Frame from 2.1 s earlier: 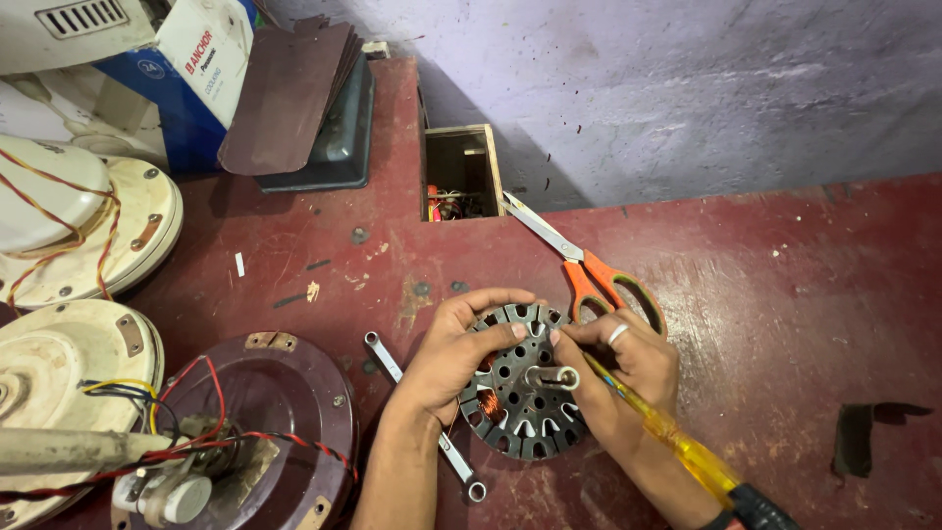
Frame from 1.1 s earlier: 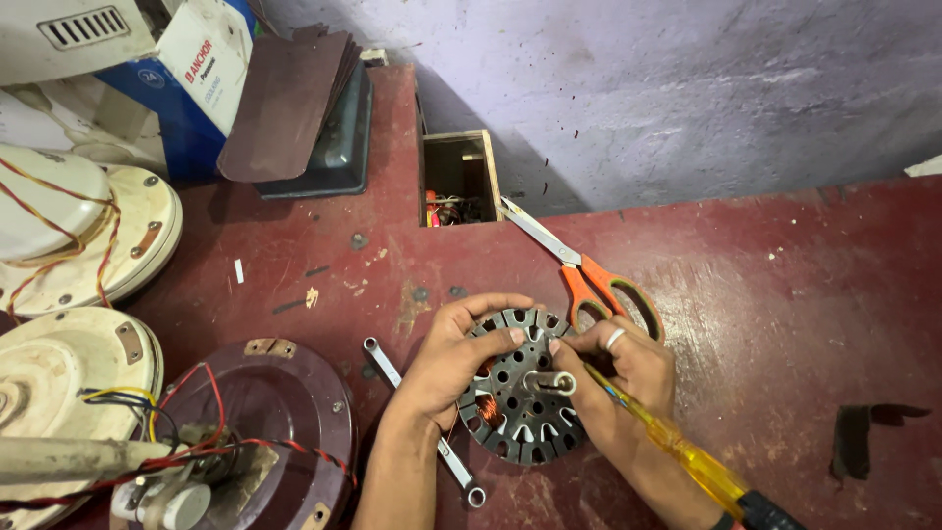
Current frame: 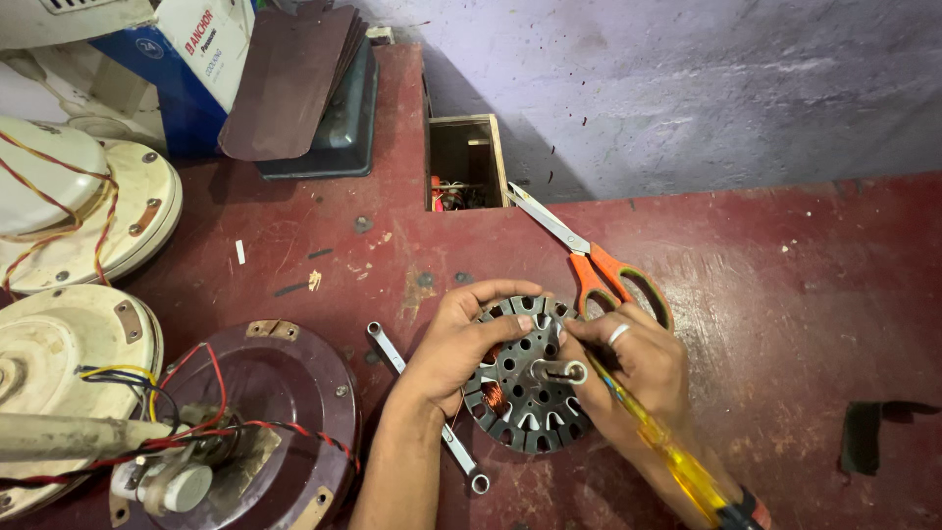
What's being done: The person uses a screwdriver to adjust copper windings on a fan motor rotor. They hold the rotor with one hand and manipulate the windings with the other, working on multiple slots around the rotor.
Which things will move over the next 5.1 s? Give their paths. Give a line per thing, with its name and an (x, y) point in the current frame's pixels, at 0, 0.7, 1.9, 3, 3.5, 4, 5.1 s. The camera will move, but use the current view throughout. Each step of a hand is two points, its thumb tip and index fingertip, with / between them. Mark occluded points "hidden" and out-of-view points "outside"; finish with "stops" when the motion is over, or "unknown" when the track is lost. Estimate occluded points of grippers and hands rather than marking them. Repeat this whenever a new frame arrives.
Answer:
yellow screwdriver with black tape: (661, 443) (669, 435) (658, 429) (609, 421) (713, 418) (717, 419) (776, 303)
right hand: (561, 340)/(571, 329) (561, 333)/(569, 325) (556, 323)/(566, 317) (556, 311)/(566, 286) (633, 294)/(608, 267) (615, 291)/(623, 271) (628, 306)/(618, 302)

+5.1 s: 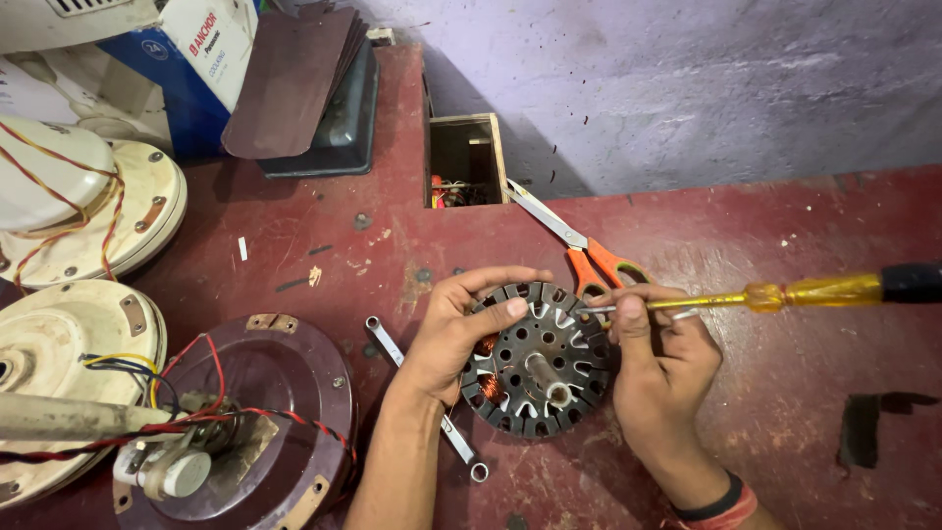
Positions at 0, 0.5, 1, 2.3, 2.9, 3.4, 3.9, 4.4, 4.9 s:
yellow screwdriver with black tape: (774, 296) (715, 388) (707, 410) (687, 420) (684, 424) (681, 426) (680, 424) (681, 418) (672, 423)
right hand: (626, 301)/(617, 297) (575, 325)/(576, 314) (575, 329)/(580, 319) (577, 309)/(584, 318) (570, 315)/(583, 323) (568, 320)/(584, 325) (567, 324)/(580, 325) (575, 316)/(588, 320) (570, 319)/(589, 322)

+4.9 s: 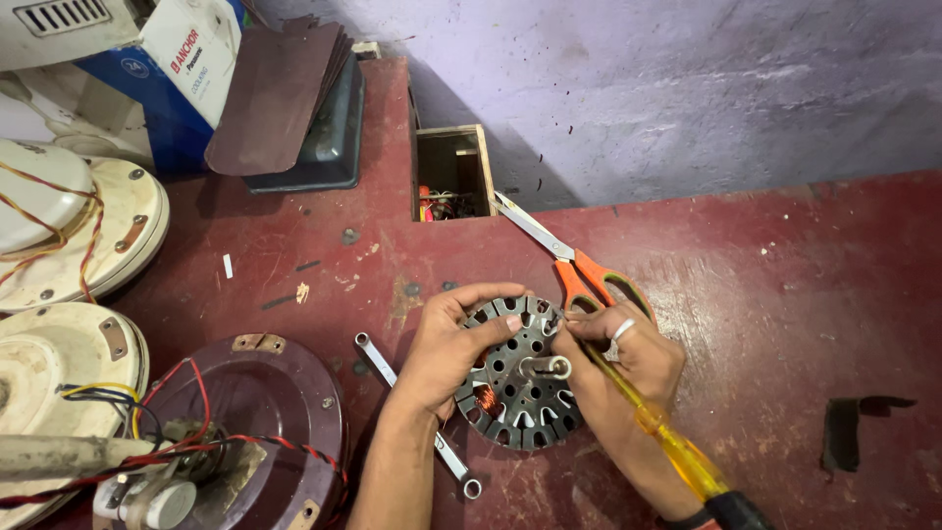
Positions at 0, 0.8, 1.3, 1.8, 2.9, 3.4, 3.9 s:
yellow screwdriver with black tape: (661, 431) (672, 427) (672, 427) (664, 426) (695, 414) (695, 438) (671, 451)
left hand: (519, 323)/(526, 293) (519, 322)/(527, 293) (498, 307)/(527, 291) (498, 306)/(524, 290) (502, 305)/(523, 290) (518, 312)/(527, 286) (517, 316)/(525, 288)
right hand: (559, 330)/(578, 332) (557, 335)/(568, 335) (561, 329)/(572, 332) (565, 327)/(575, 330) (585, 310)/(594, 312) (584, 335)/(595, 328) (570, 333)/(583, 335)

